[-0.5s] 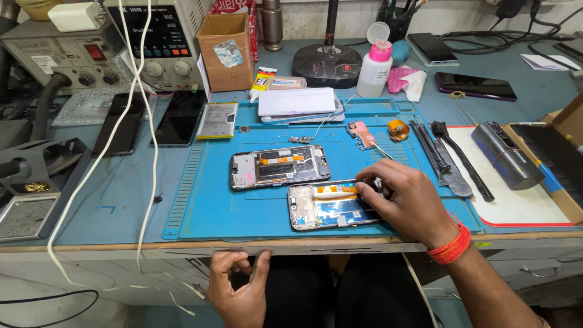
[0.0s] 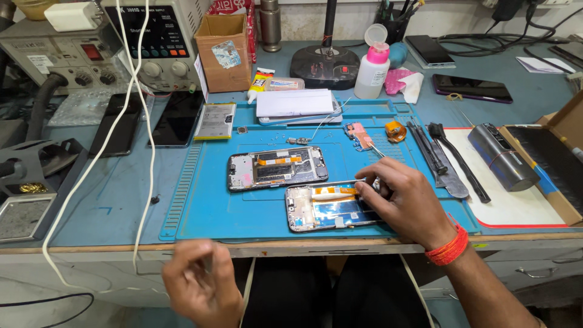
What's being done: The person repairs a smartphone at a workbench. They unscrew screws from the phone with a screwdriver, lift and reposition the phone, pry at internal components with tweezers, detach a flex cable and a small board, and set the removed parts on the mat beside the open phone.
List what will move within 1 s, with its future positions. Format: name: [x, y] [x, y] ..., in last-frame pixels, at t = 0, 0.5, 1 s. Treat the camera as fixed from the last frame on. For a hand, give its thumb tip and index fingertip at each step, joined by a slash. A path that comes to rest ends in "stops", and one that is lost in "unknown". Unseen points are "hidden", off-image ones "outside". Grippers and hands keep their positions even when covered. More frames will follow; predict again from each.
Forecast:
left hand: [222, 250]/[203, 246] [268, 202]/[264, 183] [298, 230]/[297, 217]

